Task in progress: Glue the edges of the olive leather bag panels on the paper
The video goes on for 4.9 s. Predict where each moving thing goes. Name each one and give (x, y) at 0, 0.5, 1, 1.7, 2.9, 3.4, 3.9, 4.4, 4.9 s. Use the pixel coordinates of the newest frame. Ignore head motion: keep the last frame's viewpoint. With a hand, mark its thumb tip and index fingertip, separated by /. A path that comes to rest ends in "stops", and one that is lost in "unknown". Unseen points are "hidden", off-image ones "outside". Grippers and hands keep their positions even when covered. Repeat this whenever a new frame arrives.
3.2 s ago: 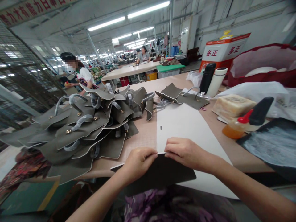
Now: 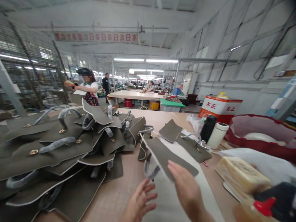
olive leather bag panel with handle: (167, 157) outside outside outside hidden hidden hidden hidden hidden
olive leather bag panel with handle: (195, 149) (195, 149) (195, 149) (195, 149) (195, 149) (191, 152) (184, 155) outside outside
left hand: (141, 189)/(150, 183) outside/(130, 218) outside outside outside unknown
right hand: (174, 178)/(167, 167) outside/(175, 219) outside outside unknown

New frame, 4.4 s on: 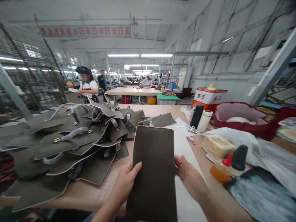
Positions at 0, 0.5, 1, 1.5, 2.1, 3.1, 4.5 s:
olive leather bag panel with handle: (153, 173) (156, 193) (161, 189) (152, 177) (152, 203) (154, 212) (151, 218)
left hand: (143, 164)/(146, 163) (144, 183)/(146, 174) (147, 203)/(149, 180) (128, 171)/(130, 165) (128, 171)/(131, 167) (154, 187)/(156, 186) (152, 190)/(150, 189)
right hand: (182, 153)/(169, 153) (173, 181)/(168, 175) (180, 182)/(177, 178) (164, 203)/(160, 209) (166, 190)/(165, 196) (159, 186)/(158, 188) (157, 194)/(156, 193)

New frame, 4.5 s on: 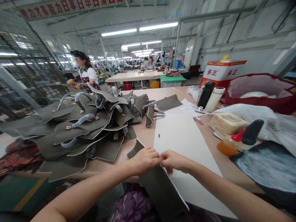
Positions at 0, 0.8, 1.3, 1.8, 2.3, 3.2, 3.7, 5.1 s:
olive leather bag panel with handle: (160, 185) (166, 185) (155, 178) (155, 172) (155, 171) (154, 169) (155, 160) (144, 160)
left hand: (160, 164)/(158, 164) (155, 179)/(153, 180) (154, 161)/(152, 160) (137, 155)/(141, 150) (143, 157)/(146, 155) (148, 160)/(150, 158) (139, 161)/(142, 158) (160, 175)/(158, 175)
right hand: (165, 167)/(163, 167) (167, 155)/(165, 156) (166, 164)/(162, 162) (169, 156)/(167, 158) (166, 155)/(166, 159) (166, 158)/(164, 161) (182, 164)/(173, 163) (169, 166)/(164, 154)

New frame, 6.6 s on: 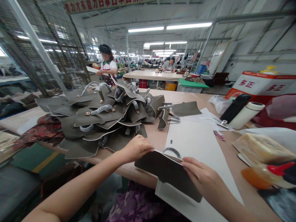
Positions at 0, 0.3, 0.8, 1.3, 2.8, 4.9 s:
olive leather bag panel with handle: (167, 173) (166, 175) (165, 174) (176, 183) (179, 192) hidden
left hand: (153, 151)/(154, 151) (161, 156)/(161, 155) (159, 154)/(159, 157) (168, 163)/(170, 164) (167, 166)/(166, 168) (180, 147)/(181, 145)
right hand: (186, 168)/(181, 165) (185, 167)/(178, 166) (191, 166)/(188, 159) (193, 164)/(190, 167) (185, 170)/(187, 177) (231, 165)/(225, 163)

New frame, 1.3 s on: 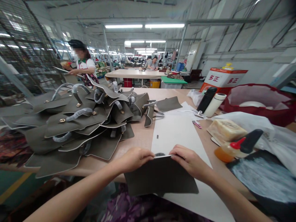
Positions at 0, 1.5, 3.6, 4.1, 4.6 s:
olive leather bag panel with handle: (160, 176) (163, 185) hidden hidden hidden
olive leather bag panel with handle: (168, 104) (168, 104) (168, 104) (164, 102) (170, 95)
left hand: (152, 159)/(155, 160) (152, 163)/(151, 165) (164, 141)/(166, 139) unknown
right hand: (173, 155)/(171, 159) (168, 163)/(170, 169) (205, 149)/(201, 149) (160, 109)/(161, 108) (175, 94)/(174, 94)

